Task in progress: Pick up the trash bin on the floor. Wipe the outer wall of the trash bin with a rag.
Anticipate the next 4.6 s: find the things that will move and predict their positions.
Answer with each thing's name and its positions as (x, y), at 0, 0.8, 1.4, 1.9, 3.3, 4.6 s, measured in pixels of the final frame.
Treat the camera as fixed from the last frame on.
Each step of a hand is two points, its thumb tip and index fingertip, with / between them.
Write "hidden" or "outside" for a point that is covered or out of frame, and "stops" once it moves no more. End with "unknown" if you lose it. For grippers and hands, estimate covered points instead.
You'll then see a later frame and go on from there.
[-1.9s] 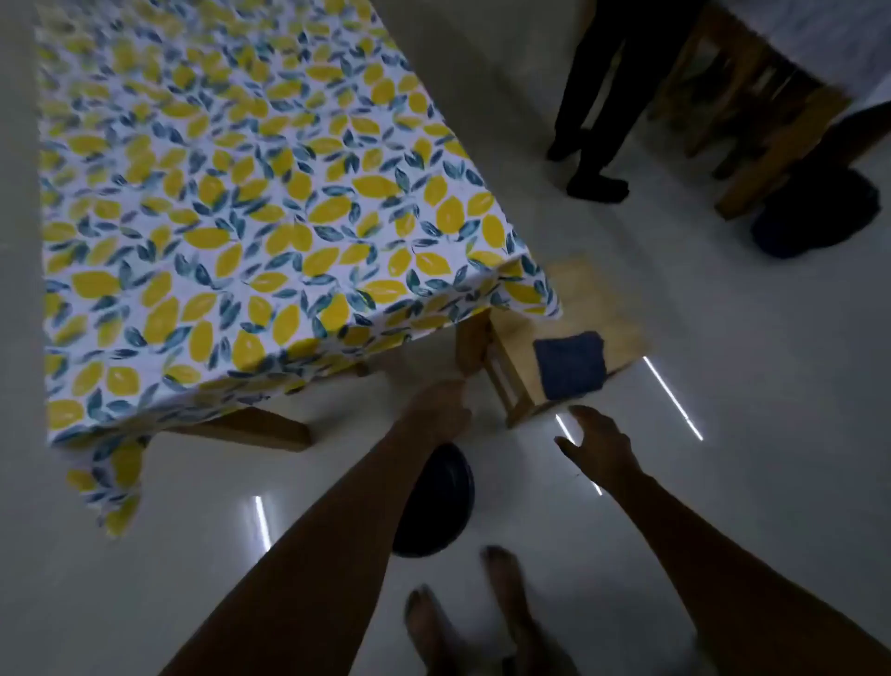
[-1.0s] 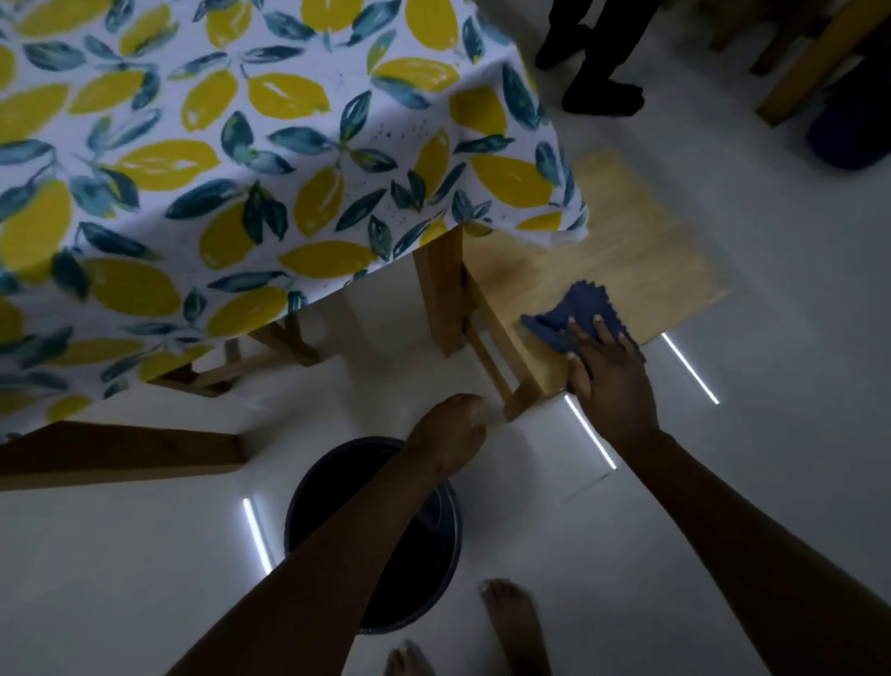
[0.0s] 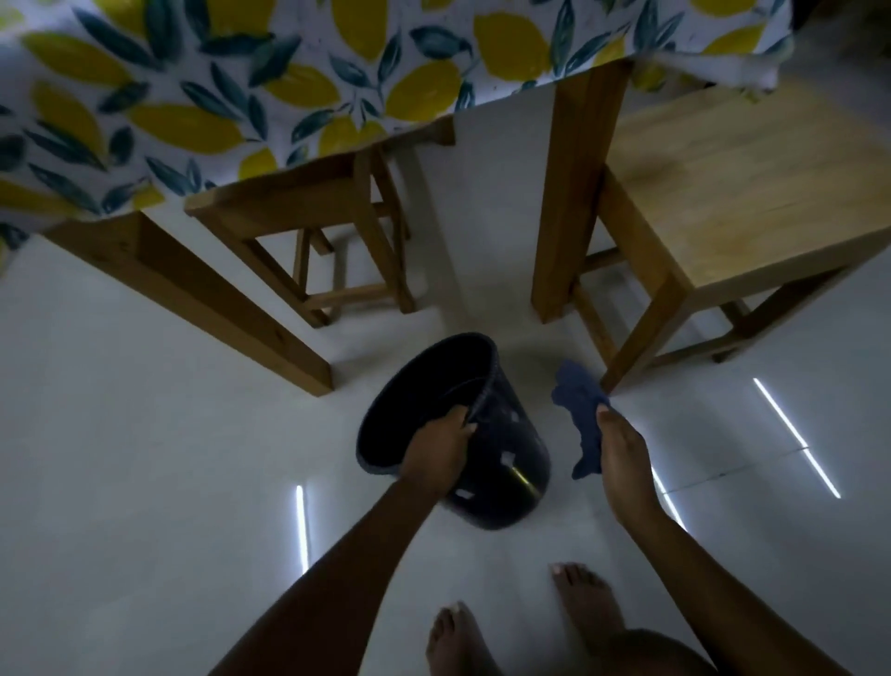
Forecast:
dark blue rag: (582, 411) (515, 427) (537, 440) (525, 445) (510, 431) (515, 422)
black plastic trash bin: (457, 429) (482, 454) (476, 458) (473, 457) (473, 446) (478, 446)
left hand: (473, 424)/(467, 419) (447, 421)/(442, 419) (439, 431)/(435, 424) (438, 427)/(435, 420) (443, 395)/(442, 409) (451, 398)/(447, 408)
right hand: (601, 406)/(586, 413) (471, 453)/(474, 409) (511, 425)/(512, 402) (496, 462)/(491, 427) (480, 457)/(470, 426) (498, 413)/(497, 385)

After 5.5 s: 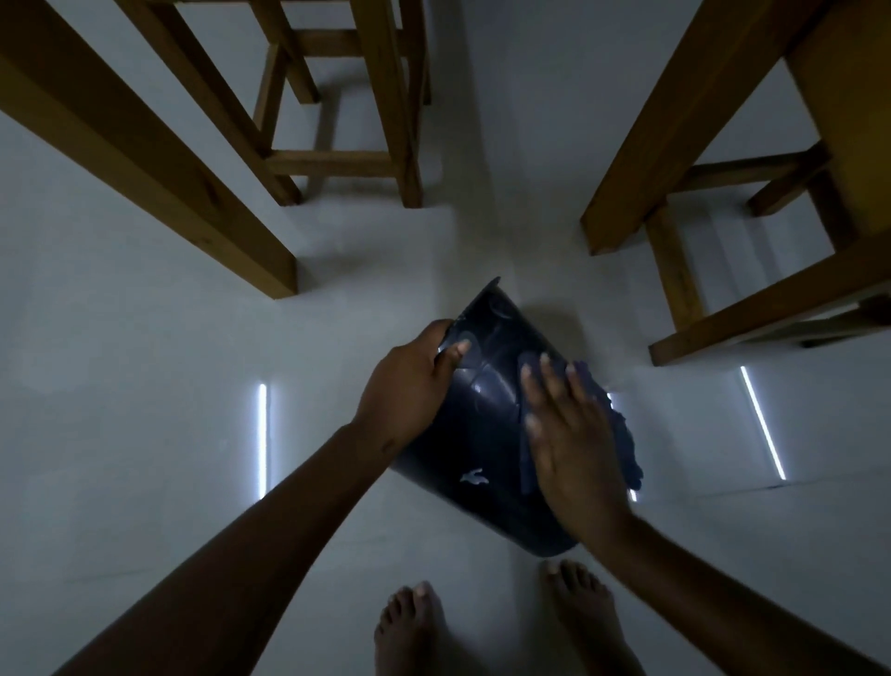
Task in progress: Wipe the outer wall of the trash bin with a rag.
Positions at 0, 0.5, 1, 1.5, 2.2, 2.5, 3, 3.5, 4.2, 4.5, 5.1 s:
dark blue rag: (582, 422) (546, 417) (536, 429) (539, 416) (542, 420) (575, 400) (557, 423) (543, 422) (571, 411) (575, 387) (577, 417)
black plastic trash bin: (496, 422) (499, 424) (485, 442) (483, 442) (486, 435) (501, 418) (491, 432) (499, 421) (500, 424) (509, 409) (497, 421)
left hand: (460, 332)/(462, 321) (461, 334)/(458, 326) (460, 338)/(456, 351) (455, 331)/(462, 335) (463, 326)/(468, 332) (446, 355)/(442, 378) (469, 327)/(455, 351) (466, 326)/(447, 349) (476, 323)/(461, 343) (452, 363)/(448, 367) (466, 330)/(466, 337)
right hand: (532, 415)/(529, 366) (490, 444)/(476, 393) (484, 456)/(475, 401) (499, 405)/(488, 357) (478, 455)/(469, 400) (541, 373)/(550, 328) (497, 444)/(499, 387) (490, 467)/(475, 412) (531, 381)/(538, 337) (540, 361)/(545, 317) (527, 405)/(531, 358)

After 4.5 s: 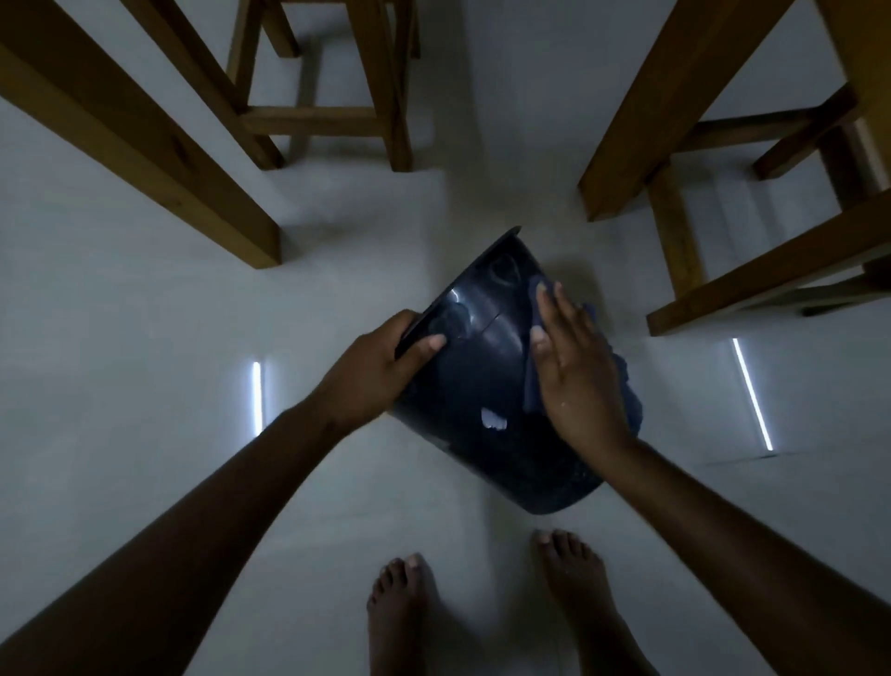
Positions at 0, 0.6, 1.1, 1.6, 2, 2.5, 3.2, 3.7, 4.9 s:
dark blue rag: (571, 355) (573, 387) (564, 390) (538, 384) (562, 387) (536, 392) (576, 391) (566, 397) (554, 352)
black plastic trash bin: (501, 379) (489, 393) (490, 393) (493, 393) (491, 393) (499, 392) (495, 390) (500, 400) (504, 396)
left hand: (442, 330)/(437, 336) (456, 296)/(457, 304) (460, 287)/(457, 293) (465, 290)/(465, 298) (458, 297)/(448, 301) (459, 292)/(459, 294) (439, 317)/(426, 347) (468, 298)/(455, 332) (477, 301)/(467, 317)
right hand: (535, 329)/(541, 283) (520, 375)/(525, 326) (500, 402)/(503, 348) (486, 405)/(477, 348) (510, 385)/(518, 333) (485, 433)/(473, 380) (523, 398)/(526, 344) (507, 416)/(503, 361) (544, 337)/(543, 288)

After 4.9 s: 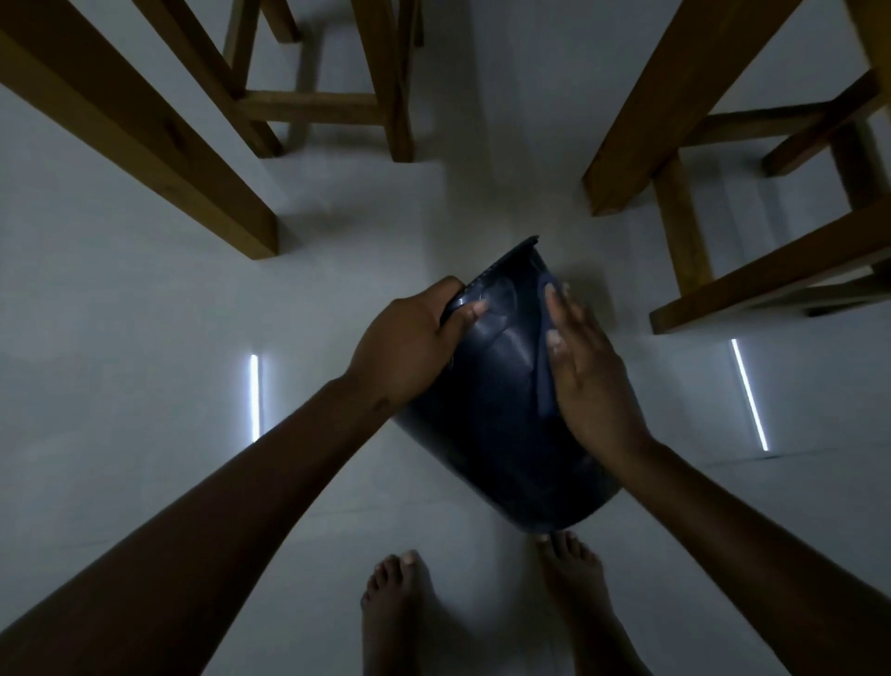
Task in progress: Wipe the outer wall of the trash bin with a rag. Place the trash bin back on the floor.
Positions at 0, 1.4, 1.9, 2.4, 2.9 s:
dark blue rag: (557, 348) (622, 370) (654, 403) outside outside
black plastic trash bin: (504, 393) (462, 324) (464, 305) (455, 324) (455, 324)
left hand: (479, 294)/(468, 311) (497, 345)/(482, 338) (481, 452)/(488, 437) (739, 375)/(690, 300) outside
right hand: (547, 333)/(547, 282) (651, 314)/(620, 303) (695, 350)/(666, 319) outside outside

